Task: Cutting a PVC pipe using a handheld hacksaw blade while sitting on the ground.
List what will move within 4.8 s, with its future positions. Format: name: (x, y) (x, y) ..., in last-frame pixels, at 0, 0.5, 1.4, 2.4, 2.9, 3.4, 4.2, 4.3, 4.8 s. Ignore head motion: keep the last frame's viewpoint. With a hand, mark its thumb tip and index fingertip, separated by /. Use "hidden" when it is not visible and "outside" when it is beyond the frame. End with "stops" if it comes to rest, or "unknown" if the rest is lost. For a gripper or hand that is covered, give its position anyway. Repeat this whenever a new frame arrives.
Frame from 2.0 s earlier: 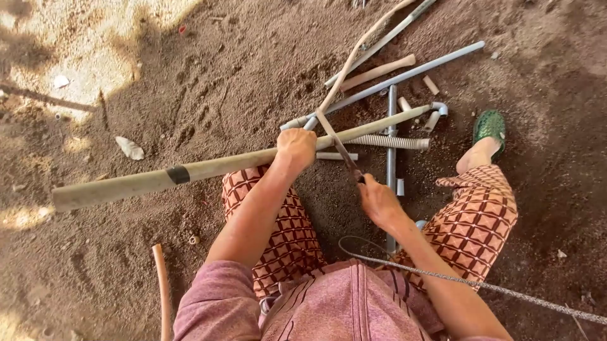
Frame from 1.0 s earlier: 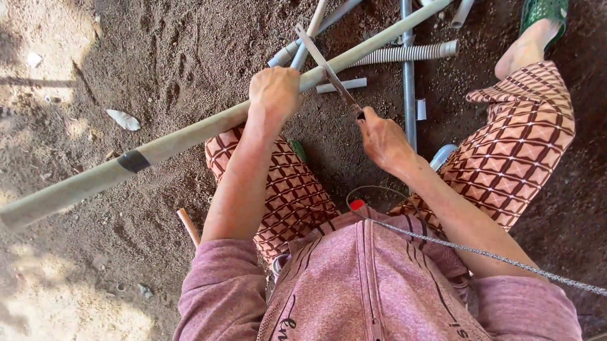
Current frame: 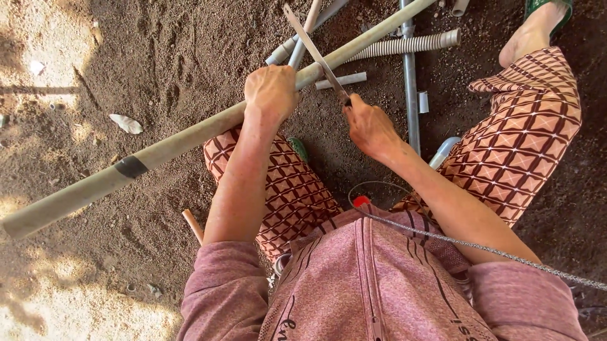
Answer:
long grey-green PVC pipe with black tape: (233, 115) (234, 114) (242, 114) (237, 110) (238, 93) (226, 101) (174, 168) (167, 187) (164, 225)
hand saw blade with black handle: (319, 59) (314, 51) (320, 59) (374, 21) (369, 35) (411, 12) (282, 8) (265, 22) (204, 76)
left hand: (288, 92)/(280, 91) (285, 93)/(281, 84) (301, 83)/(293, 91) (293, 91)/(283, 90) (300, 76)/(286, 67) (281, 70)/(268, 69) (229, 125)/(213, 125) (218, 137)/(200, 136) (196, 169)/(186, 172)
right hand: (350, 105)/(347, 112) (346, 101)/(347, 106) (355, 103)/(349, 114) (380, 78)/(365, 87) (388, 107)/(378, 110) (416, 40)/(410, 47) (290, 11)/(289, 9) (272, 23)/(273, 22) (244, 80)/(242, 79)

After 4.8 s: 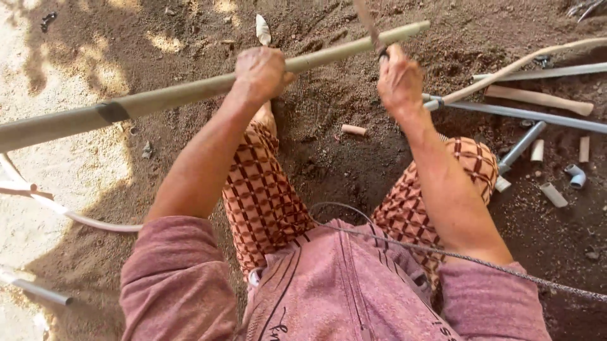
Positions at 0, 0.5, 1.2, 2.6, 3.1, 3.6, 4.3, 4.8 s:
long grey-green PVC pipe with black tape: (223, 83) (241, 105) (248, 115) (254, 114) (255, 111) (261, 111) stops
hand saw blade with black handle: (369, 24) (304, 51) (302, 60) (316, 74) (315, 70) (318, 72) (332, 96) (325, 83)
left hand: (286, 74)/(277, 68) (301, 90)/(285, 91) (304, 96)/(291, 97) (302, 101)/(293, 95) (308, 103)/(291, 101) (309, 106)/(294, 106) (307, 116)/(296, 106) (300, 117)/(291, 106)
right hand: (388, 58)/(388, 55) (335, 88)/(335, 90) (331, 93)/(331, 96) (343, 105)/(341, 111) (337, 103)/(334, 108) (339, 105)/(335, 112) (354, 134)/(350, 141) (343, 123)/(341, 129)

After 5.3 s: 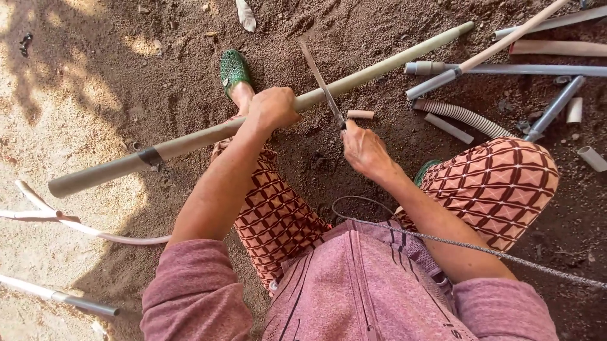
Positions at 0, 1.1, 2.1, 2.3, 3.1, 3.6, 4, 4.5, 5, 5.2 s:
long grey-green PVC pipe with black tape: (254, 117) (242, 120) (246, 118) (241, 118) (257, 130) stops
hand saw blade with black handle: (322, 84) (316, 82) (322, 85) (324, 102) (320, 79) (328, 93) (333, 91) (332, 90) (328, 84) (327, 84)
left hand: (294, 118)/(285, 109) (290, 112)/(281, 107) (289, 107)/(283, 109) (281, 114)/(275, 111) (303, 118)/(295, 115) (305, 116)/(293, 111) (306, 108)/(295, 106) (306, 111)/(295, 107) stops
right hand: (348, 129)/(345, 135) (342, 127)/(339, 134) (345, 133)/(344, 140) (350, 146)/(349, 152) (352, 121)/(347, 124) (366, 131)/(364, 133) (368, 129)/(367, 133) (368, 126)/(365, 130) (358, 120)/(355, 123) (360, 123)/(357, 123)

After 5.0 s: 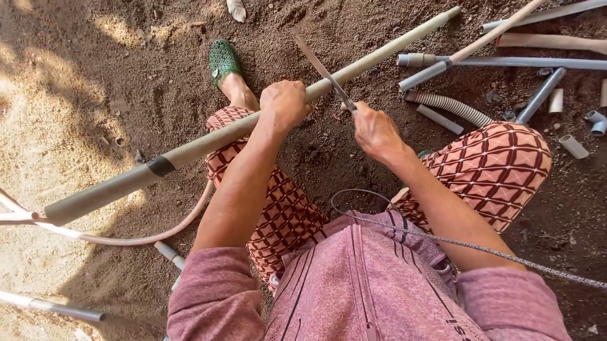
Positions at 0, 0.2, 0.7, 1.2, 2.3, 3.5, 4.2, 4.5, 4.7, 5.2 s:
long grey-green PVC pipe with black tape: (254, 119) (255, 119) (253, 122) (247, 118) (245, 109) (242, 121) stops
hand saw blade with black handle: (326, 74) (326, 75) (329, 80) (336, 88) (317, 60) (311, 73) (308, 67) (309, 70) (311, 72) (318, 78)
left hand: (306, 105)/(294, 99) (306, 105)/(292, 100) (303, 106)/(292, 101) (300, 103)/(285, 98) (284, 92)/(276, 87) (286, 108)/(275, 101) stops
right hand: (358, 111)/(355, 114) (361, 114)/(357, 114) (366, 121)/(365, 124) (371, 129)/(370, 130) (349, 101)/(349, 106) (345, 106)/(347, 112) (340, 104)/(341, 107) (344, 104)/(345, 108) (345, 107)/(347, 110) (353, 116)/(355, 117)

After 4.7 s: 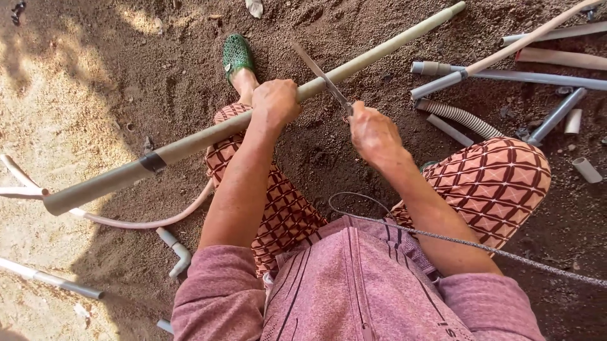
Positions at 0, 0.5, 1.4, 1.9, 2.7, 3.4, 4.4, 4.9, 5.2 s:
hand saw blade with black handle: (322, 77) (329, 83) (324, 76) (324, 70) (346, 93) (333, 79) (344, 96) (341, 91) (345, 95)
left hand: (292, 108)/(286, 102) (296, 109)/(287, 100) (299, 109)/(288, 101) (307, 113)/(292, 103) (309, 105)/(298, 103) (290, 99)/(289, 103) (294, 102)/(292, 104) stops
right hand: (354, 114)/(356, 117) (361, 124)/(363, 125) (355, 115)/(355, 118) (352, 111)/(352, 114) (376, 136)/(376, 139) (358, 121)/(359, 123) (376, 135)/(376, 142) (371, 128)/(371, 135) (376, 134)/(376, 139)

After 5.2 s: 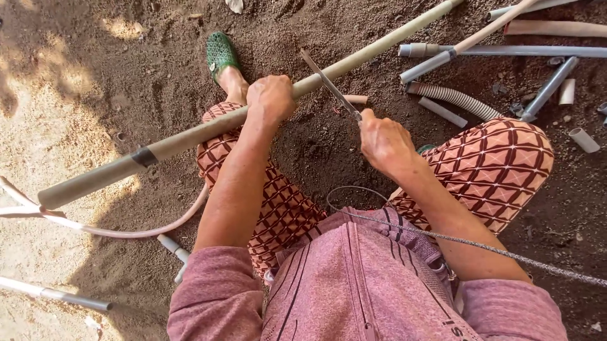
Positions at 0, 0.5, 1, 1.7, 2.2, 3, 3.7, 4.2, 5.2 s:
hand saw blade with black handle: (331, 85) (330, 84) (319, 71) (330, 86) (320, 73) (324, 75) (333, 88) (329, 82) (322, 75)
right hand: (366, 123)/(368, 127) (366, 122)/(366, 126) (352, 113)/(350, 117) (364, 127)/(365, 130) (353, 116)/(356, 117) (357, 119)/(360, 121) (368, 131)/(371, 132) (361, 123)/(364, 125) (355, 118)/(357, 121)

